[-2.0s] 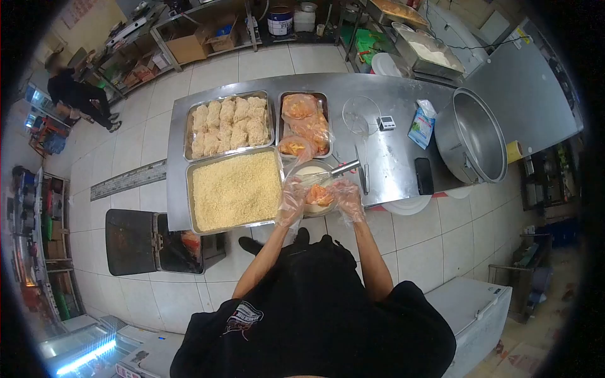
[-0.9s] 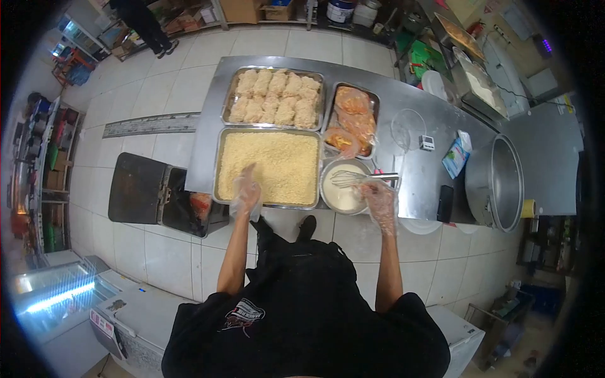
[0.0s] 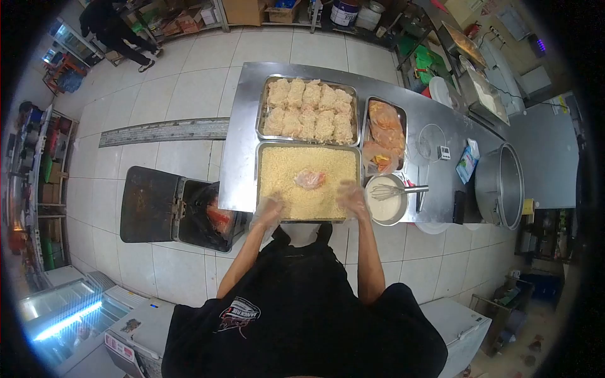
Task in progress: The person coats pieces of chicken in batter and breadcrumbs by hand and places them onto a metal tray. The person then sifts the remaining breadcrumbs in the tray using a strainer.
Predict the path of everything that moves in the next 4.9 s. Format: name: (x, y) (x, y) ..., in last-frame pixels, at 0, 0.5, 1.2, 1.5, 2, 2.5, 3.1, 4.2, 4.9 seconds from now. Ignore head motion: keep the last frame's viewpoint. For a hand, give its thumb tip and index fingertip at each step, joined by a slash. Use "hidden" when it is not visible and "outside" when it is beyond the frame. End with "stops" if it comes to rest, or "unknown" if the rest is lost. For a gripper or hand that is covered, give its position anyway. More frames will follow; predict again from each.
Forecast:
chicken piece: (310, 179) (310, 182) (309, 188) (309, 190) (317, 185) (324, 180) hidden (331, 178) (321, 138)
left hand: (282, 206)/(285, 195) (293, 186)/(295, 182) (286, 196)/(282, 180) (293, 194)/(291, 183) (309, 189)/(301, 169) (287, 201)/(285, 185) (326, 195)/(321, 175) (272, 201)/(264, 178) (255, 188)/(255, 163)
right hand: (340, 191)/(341, 183) (322, 194)/(324, 190) (321, 190)/(326, 178) (321, 198)/(326, 188) (318, 179)/(326, 170) (326, 197)/(333, 185) (346, 196)/(348, 191) (323, 178)/(332, 172) (317, 136)/(321, 140)

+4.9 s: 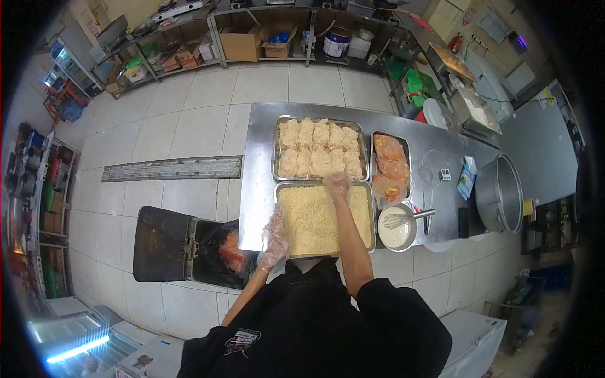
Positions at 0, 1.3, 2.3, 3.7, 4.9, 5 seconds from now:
chicken piece: hidden (395, 178) (420, 229) (419, 229) hidden hidden
left hand: (283, 230)/(283, 207) (396, 234)/(391, 218) (419, 228)/(418, 225) (326, 228)/(329, 214) (318, 232)/(317, 214) (319, 226)/(315, 207)
right hand: (331, 175)/(334, 178) (396, 184)/(399, 176) (431, 227)/(430, 222) (425, 226)/(426, 224) (345, 225)/(348, 217) (345, 218)/(352, 208)

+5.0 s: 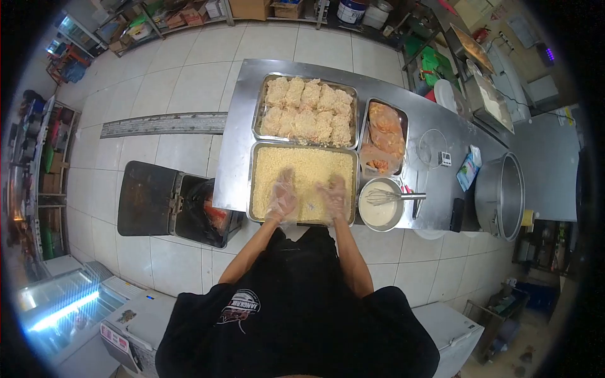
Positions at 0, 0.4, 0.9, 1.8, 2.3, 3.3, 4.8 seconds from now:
chicken piece: hidden hidden hidden hidden (299, 193) (318, 186) hidden
left hand: (292, 191)/(289, 170) (275, 203)/(277, 186) (279, 194)/(281, 188) (279, 204)/(278, 199) (282, 201)/(282, 188) (270, 199)/(261, 177) (321, 192)/(313, 173)
right hand: (323, 186)/(332, 177) (315, 183)/(324, 169) (312, 209)/(317, 199) (323, 193)/(328, 181) (306, 206)/(313, 197) (311, 184)/(316, 177) (362, 153)/(367, 152)

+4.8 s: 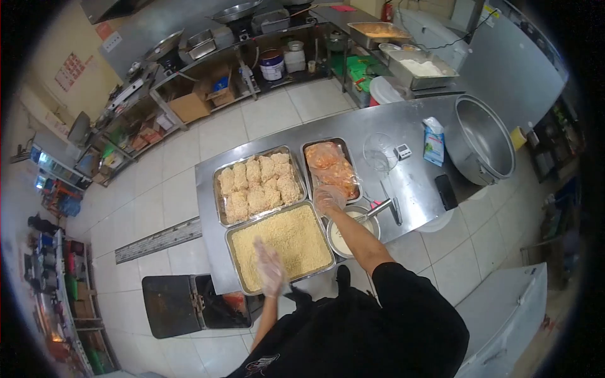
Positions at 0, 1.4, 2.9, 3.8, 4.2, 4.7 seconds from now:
chicken piece: hidden (360, 240) (354, 236) (278, 242) hidden hidden
left hand: (273, 252)/(259, 240) (351, 239)/(346, 238) (266, 261)/(262, 251) (261, 276)/(264, 272) (269, 259)/(259, 244) (262, 272)/(255, 258)
right hand: (317, 196)/(321, 193) (366, 231)/(370, 231) (357, 231)/(359, 227) (291, 259)/(294, 250) (302, 244)/(305, 240) (275, 246)/(277, 231)

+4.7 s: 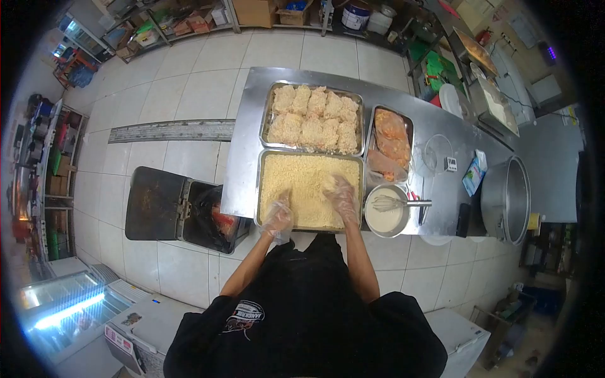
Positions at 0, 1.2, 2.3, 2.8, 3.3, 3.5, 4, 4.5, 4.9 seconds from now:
left hand: (287, 210)/(286, 192) (294, 207)/(293, 189) (329, 195)/(335, 178) (316, 192)/(320, 174) (269, 180)/(266, 160) (271, 179)/(272, 161) (295, 202)/(294, 189) (322, 202)/(324, 183) (301, 195)/(301, 174)
right hand: (322, 191)/(330, 177) (326, 187)/(336, 176) (351, 194)/(353, 188) (334, 183)/(347, 181) (332, 189)/(337, 184) (341, 195)/(345, 192) (326, 212)/(328, 207) (343, 205)/(346, 203) (323, 187)/(331, 190)

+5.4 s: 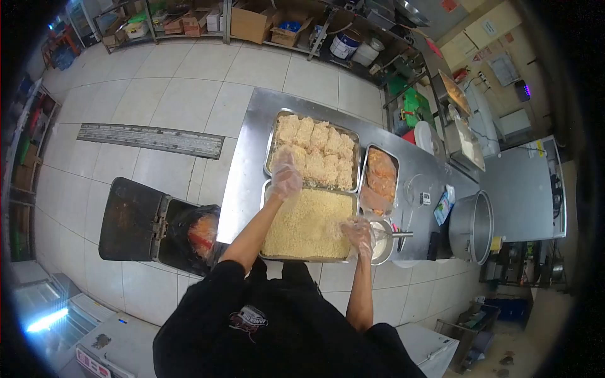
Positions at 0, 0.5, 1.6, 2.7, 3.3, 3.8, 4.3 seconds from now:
chicken piece: (348, 229) (312, 177) hidden hidden hidden hidden hidden
small clear plastic chicken bag: (375, 201) (375, 201) (371, 202) (394, 208) (402, 207) (404, 213) (404, 214)
left hand: (296, 173)/(294, 153) (280, 162)/(282, 149) (285, 209)/(278, 191) (401, 244)/(393, 228) (394, 195)/(390, 195) (414, 219)/(408, 212) (414, 212)/(409, 203)
right hand: (343, 227)/(350, 222) (318, 176)/(325, 175) (368, 203)/(370, 199) (388, 211)/(386, 208) (410, 214)/(412, 208) (413, 216)/(412, 211) (416, 205)/(416, 201)

